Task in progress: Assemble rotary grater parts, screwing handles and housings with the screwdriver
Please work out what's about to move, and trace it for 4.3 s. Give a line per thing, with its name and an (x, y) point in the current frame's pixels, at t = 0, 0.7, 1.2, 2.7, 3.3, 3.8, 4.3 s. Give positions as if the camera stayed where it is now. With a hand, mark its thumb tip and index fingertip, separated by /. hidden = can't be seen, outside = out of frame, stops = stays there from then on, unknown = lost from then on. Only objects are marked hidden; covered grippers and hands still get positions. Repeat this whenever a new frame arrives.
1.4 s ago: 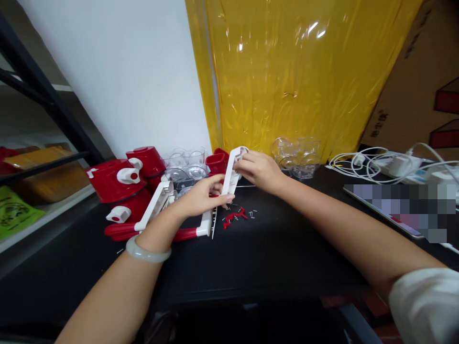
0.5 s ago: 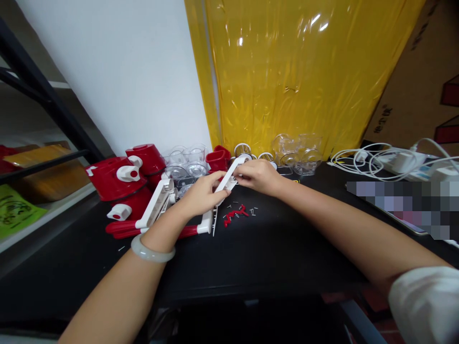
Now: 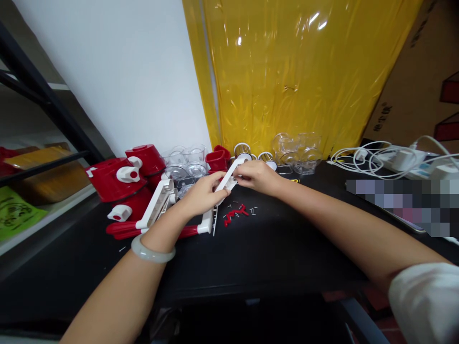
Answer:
right hand: (236, 179)/(233, 180) (235, 181)/(231, 178) (237, 179)/(235, 179) (238, 180)/(233, 178) (237, 180)/(234, 179) (242, 192)/(239, 193) (247, 204)/(242, 208)

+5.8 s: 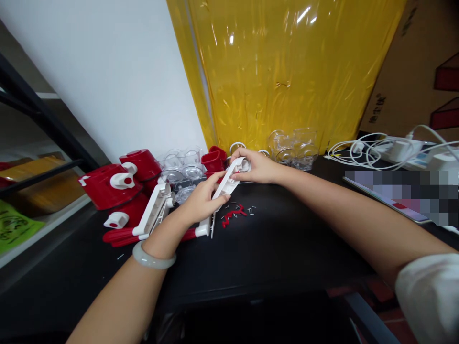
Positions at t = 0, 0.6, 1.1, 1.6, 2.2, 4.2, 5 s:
white plastic crank arm: (229, 179) (230, 181) (234, 194) (238, 205) (223, 191) hidden (208, 193)
left hand: (228, 196)/(229, 173) (230, 197)/(235, 172) (229, 209)/(242, 187) (237, 221)/(243, 206) (216, 177)/(219, 174) unknown
right hand: (234, 179)/(233, 165) (235, 177)/(233, 165) (243, 194)/(239, 184) (248, 207)/(244, 206) (232, 181)/(224, 169) (217, 233)/(218, 227) (217, 234)/(209, 217)

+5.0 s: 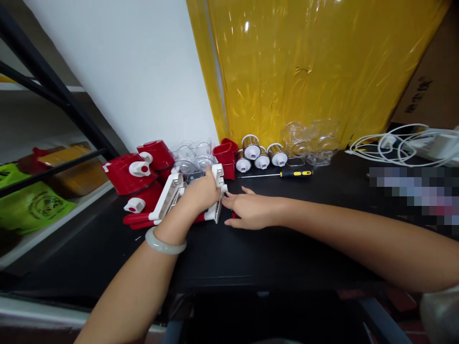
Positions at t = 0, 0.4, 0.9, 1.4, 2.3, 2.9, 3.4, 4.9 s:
white plastic crank arm: (218, 183) (218, 182) (218, 182) (217, 182) (217, 182) (218, 182) (215, 178) (203, 177)
clear plastic grater housing: (321, 142) (321, 142) (321, 142) (321, 142) (321, 142) (321, 142) (321, 142) (336, 143)
left hand: (217, 188)/(207, 163) (215, 187)/(207, 165) (214, 187)/(208, 164) (212, 186)/(207, 165) (215, 185)/(205, 164) (215, 183)/(205, 165) (218, 172)/(204, 162) (245, 186)/(251, 184)
right hand: (227, 224)/(219, 206) (227, 225)/(218, 205) (227, 225)/(218, 204) (226, 226)/(220, 211) (227, 224)/(216, 206) (227, 225)/(219, 209) (226, 206)/(228, 206) (328, 135)/(357, 118)

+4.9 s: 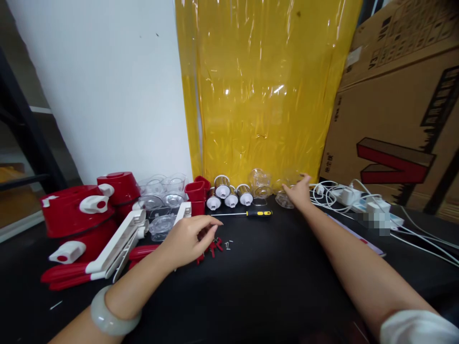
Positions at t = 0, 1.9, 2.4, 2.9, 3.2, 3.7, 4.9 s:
clear plastic grater housing: (290, 190) (220, 214) (217, 212) (212, 212) (211, 215) (216, 219) (220, 215)
black and yellow screwdriver: (247, 213) (247, 213) (248, 214) (248, 215) (247, 215) (250, 217) (258, 194)
left hand: (214, 229)/(220, 227) (225, 234)/(205, 200) (223, 232)/(203, 198) (206, 211)/(196, 197) (208, 210)/(196, 198) (210, 212)/(202, 202) (217, 225)/(204, 200)
right hand: (283, 184)/(300, 174) (247, 210)/(247, 209) (252, 219)/(254, 213) (254, 218)/(255, 214) (254, 218)/(255, 214) (253, 218)/(253, 213) (264, 187)/(270, 188)

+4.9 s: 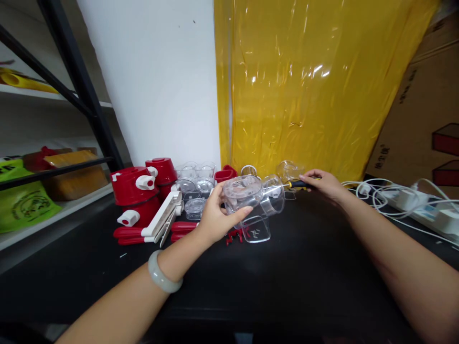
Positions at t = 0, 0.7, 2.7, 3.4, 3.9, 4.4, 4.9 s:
clear plastic grater housing: (252, 200) (254, 196) (247, 218) (253, 222) (251, 220) (250, 220) (257, 201)
black and yellow screwdriver: (290, 184) (305, 163) (307, 182) (309, 186) (307, 186) (307, 186) (314, 180)
left hand: (250, 209)/(236, 184) (252, 218)/(240, 183) (256, 211)/(245, 194) (263, 221)/(253, 197) (261, 218)/(251, 197) (260, 216)/(250, 196) (267, 203)/(262, 180)
right hand: (298, 177)/(303, 180) (320, 159)/(325, 165) (321, 157)/(329, 166) (329, 155)/(326, 166) (325, 162)/(327, 169) (327, 160)/(326, 167) (335, 153)/(339, 163)

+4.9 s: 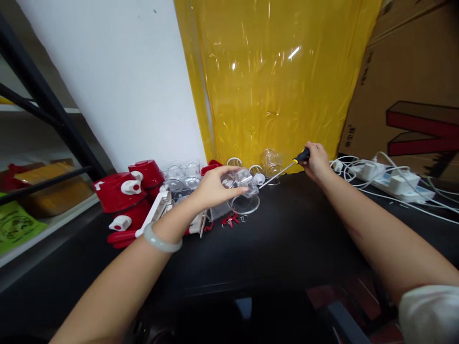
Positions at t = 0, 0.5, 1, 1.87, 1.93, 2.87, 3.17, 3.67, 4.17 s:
black and yellow screwdriver: (290, 165) (296, 170) (293, 175) (290, 176) stops
right hand: (306, 139)/(310, 148) (318, 149)/(319, 157) (313, 156)/(315, 162) (309, 162)/(310, 167) (310, 162)/(310, 167) unknown

